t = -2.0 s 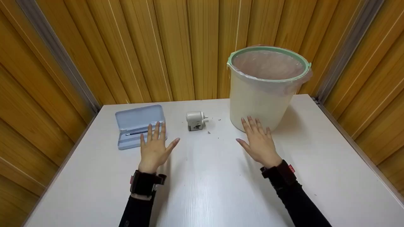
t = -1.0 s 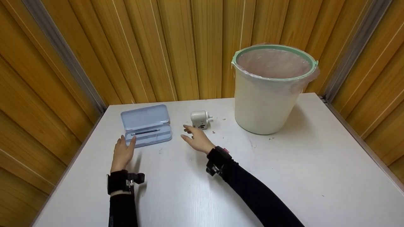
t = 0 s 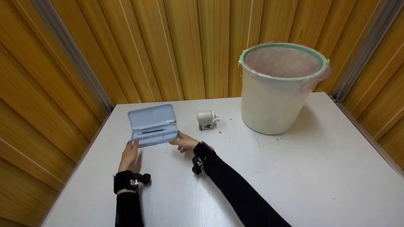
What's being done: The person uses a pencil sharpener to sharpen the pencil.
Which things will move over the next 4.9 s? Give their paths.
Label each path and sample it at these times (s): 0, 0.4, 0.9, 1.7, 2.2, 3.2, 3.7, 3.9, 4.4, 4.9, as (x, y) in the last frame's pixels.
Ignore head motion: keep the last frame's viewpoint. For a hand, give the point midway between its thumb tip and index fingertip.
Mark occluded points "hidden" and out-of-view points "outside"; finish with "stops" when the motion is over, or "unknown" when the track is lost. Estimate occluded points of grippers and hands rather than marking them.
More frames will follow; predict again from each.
light blue pencil case: (153, 126) (154, 127) (156, 136) (165, 146) (180, 148) (200, 154) stops
dark pencil: (151, 132) (151, 132) (155, 141) (164, 151) (178, 153) (197, 158) stops
left hand: (136, 141) (134, 143) (134, 153) (145, 168) (159, 168) (176, 170) (177, 163) (188, 158) (200, 161) (198, 161)
right hand: (177, 138) (178, 139) (185, 141) (198, 147) (206, 154) (233, 168) stops

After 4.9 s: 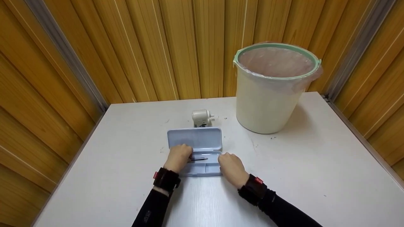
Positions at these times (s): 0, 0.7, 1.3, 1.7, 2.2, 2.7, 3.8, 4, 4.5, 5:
dark pencil: (191, 160) (188, 150) stops
white hand-crank pencil sharpener: (201, 119) (201, 119) (201, 119) (201, 119) (201, 118) (202, 119) (222, 124) (227, 127) (242, 139) (249, 154)
left hand: (193, 160) (186, 151) stops
right hand: (227, 167) (225, 162) (220, 119) (212, 113) (208, 116) (209, 118) (231, 125) (237, 128) (252, 140) (260, 153)

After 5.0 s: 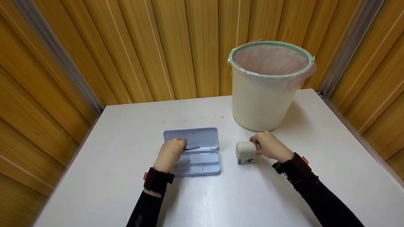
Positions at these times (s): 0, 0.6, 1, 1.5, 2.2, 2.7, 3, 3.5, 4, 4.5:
dark pencil: (186, 149) (193, 150) (207, 149) (218, 149) (223, 149) (226, 149) (229, 150) (229, 149) (227, 149) (226, 149)
left hand: (186, 150) (193, 151) (205, 150) (218, 150) (223, 151) (225, 151) (232, 151) (233, 151) (249, 151) (253, 153)

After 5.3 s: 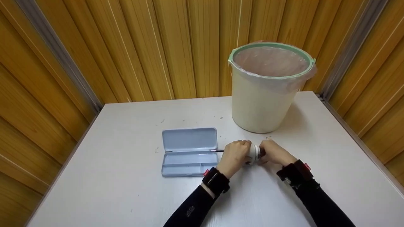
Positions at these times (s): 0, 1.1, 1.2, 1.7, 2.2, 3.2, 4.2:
right hand: (262, 163) (265, 168) (266, 168) (268, 159) (263, 143) (259, 149) (262, 164)

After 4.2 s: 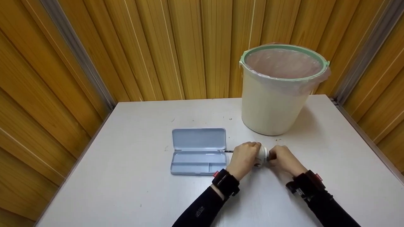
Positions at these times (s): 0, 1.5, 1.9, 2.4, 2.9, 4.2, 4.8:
right hand: (271, 166) (275, 171) (276, 168) (275, 162) (276, 159) (273, 146) (273, 145)

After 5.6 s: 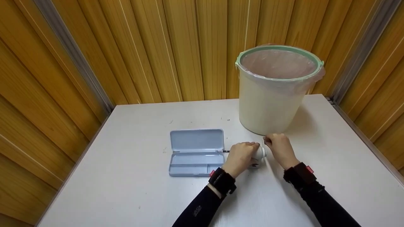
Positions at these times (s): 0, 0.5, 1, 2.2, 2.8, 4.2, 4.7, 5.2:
right hand: (268, 144) (267, 145) (266, 148) (269, 163) (271, 171) (272, 168) (272, 156) (272, 152)

